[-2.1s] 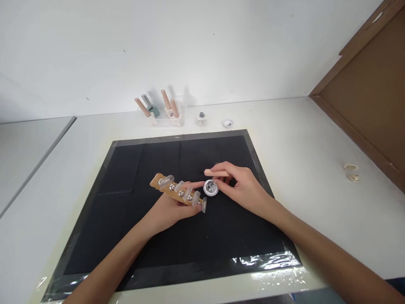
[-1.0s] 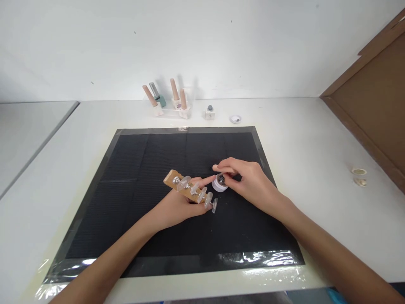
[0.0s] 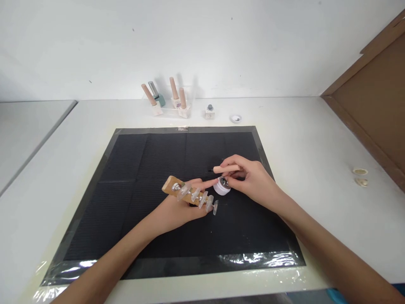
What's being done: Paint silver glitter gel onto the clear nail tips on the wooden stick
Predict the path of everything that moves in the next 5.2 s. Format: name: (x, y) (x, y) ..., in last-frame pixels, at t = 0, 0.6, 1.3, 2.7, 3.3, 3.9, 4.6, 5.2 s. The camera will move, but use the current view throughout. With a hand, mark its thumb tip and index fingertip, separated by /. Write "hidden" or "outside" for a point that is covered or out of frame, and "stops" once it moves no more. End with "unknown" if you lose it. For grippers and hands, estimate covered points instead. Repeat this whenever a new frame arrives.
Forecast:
wooden stick with clear nail tips: (189, 194) (185, 204) (186, 202) (185, 197) (185, 198) (178, 195) (185, 201) (185, 202)
nail polish brush with peach handle: (225, 169) (224, 171) (255, 194) (244, 191) (243, 192) (257, 169) (254, 205) (256, 201)
small white jar of silver glitter gel: (222, 185) (223, 189) (226, 194) stops
left hand: (213, 205)/(217, 182) (209, 206)/(219, 193) (212, 208)/(221, 193) (216, 208)/(222, 191) (217, 208)/(223, 192) (216, 203)/(215, 196) (223, 224)/(218, 219) (221, 225)/(217, 217)
right hand: (227, 179)/(221, 171) (227, 177)/(219, 172) (257, 199)/(251, 196) (243, 195)/(241, 196) (244, 197)/(237, 196) (257, 176)/(256, 171) (243, 209)/(250, 208) (245, 207)/(252, 204)

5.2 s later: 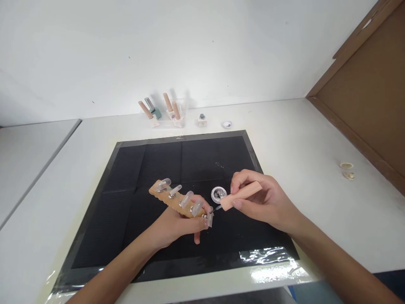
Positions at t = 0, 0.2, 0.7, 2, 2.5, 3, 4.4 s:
right hand: (230, 203)/(235, 200) (231, 210)/(233, 208) (235, 206)/(240, 217) (233, 198)/(234, 195) (227, 200)/(227, 201) (226, 198)/(230, 202) (228, 196)/(231, 196)

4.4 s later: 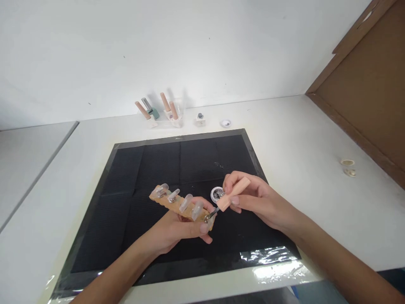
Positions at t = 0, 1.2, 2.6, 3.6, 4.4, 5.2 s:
nail polish brush with peach handle: (232, 196) (234, 202) (228, 191) (220, 192) stops
left hand: (211, 229)/(215, 215) (214, 230)/(212, 215) (213, 222)/(209, 215) (217, 233)/(214, 219) stops
right hand: (227, 197)/(230, 197) (228, 210)/(230, 214) (223, 213)/(214, 212) (216, 209)/(212, 218) (217, 211)/(218, 211) (214, 209)/(215, 209)

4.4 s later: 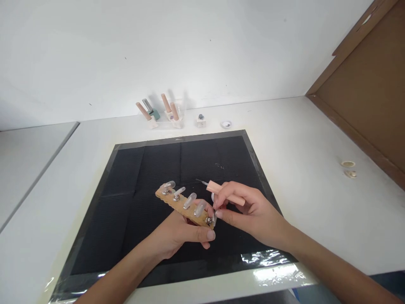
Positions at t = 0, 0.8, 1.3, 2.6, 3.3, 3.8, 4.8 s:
wooden stick with clear nail tips: (185, 206) (183, 207) (184, 209) (182, 208) (182, 215) (185, 215) (188, 220)
nail polish brush with peach handle: (223, 193) (222, 193) (221, 195) (238, 174) (236, 204) (239, 204) (231, 205)
left hand: (218, 238)/(213, 220) (217, 236)/(213, 219) (219, 238)/(215, 222) (217, 243)/(210, 223) (218, 226)/(213, 226) (216, 229)/(212, 230) (217, 232)/(211, 234)
right hand: (218, 212)/(219, 213) (215, 211)/(216, 211) (214, 216)/(220, 218) (235, 186)/(224, 176) (230, 209)/(233, 219) (229, 204)/(236, 219) (220, 209)/(231, 221)

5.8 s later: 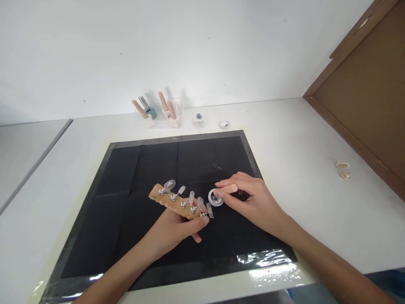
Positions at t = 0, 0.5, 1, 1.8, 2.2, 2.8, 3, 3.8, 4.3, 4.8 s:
wooden stick with clear nail tips: (179, 203) (180, 203) (179, 203) (180, 216) (182, 218) (183, 220) (184, 220) (184, 214) (173, 193) (159, 169)
nail polish brush with peach handle: (225, 191) (226, 189) (235, 184) (233, 204) (234, 201) (230, 205) (233, 202) (230, 196) (237, 178) (300, 139)
left hand: (211, 218)/(208, 213) (213, 219)/(207, 214) (213, 219)/(207, 214) (209, 223)/(206, 225) (209, 223)/(206, 228) (209, 226)/(207, 232) (210, 227)/(207, 233) (211, 228)/(206, 231) (205, 203)/(203, 197) (202, 182)/(206, 175)
right hand: (220, 193)/(216, 194) (221, 189)/(220, 199) (231, 181)/(234, 193) (231, 210)/(229, 206) (230, 208)/(231, 207) (228, 211)/(229, 215) (227, 207)/(229, 207) (226, 200)/(226, 201) (235, 181)/(237, 174) (300, 135)/(289, 141)

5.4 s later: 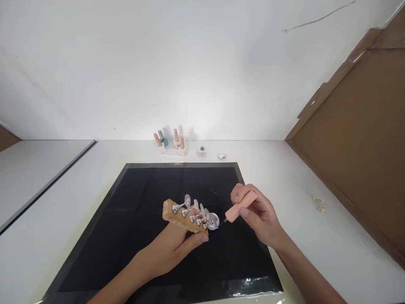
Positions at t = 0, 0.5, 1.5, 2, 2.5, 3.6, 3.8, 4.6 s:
wooden stick with clear nail tips: (186, 218) (190, 211) (189, 211) (179, 212) stops
nail polish brush with peach handle: (240, 207) (227, 209) (230, 199) (235, 200) (231, 199) (228, 202) (227, 201) (233, 200)
left hand: (205, 233)/(202, 239) (205, 229)/(201, 238) (205, 229)/(204, 237) (200, 218)/(207, 214) (200, 220)/(208, 214) (201, 219)/(208, 217) (201, 219)/(208, 217) (201, 223)/(210, 218)
right hand: (239, 206)/(237, 206) (225, 210)/(226, 215) (229, 196)/(227, 197) (235, 201)/(232, 197) (232, 199)/(229, 196) (228, 202)/(226, 200) (227, 201)/(224, 200) (234, 197)/(231, 198)

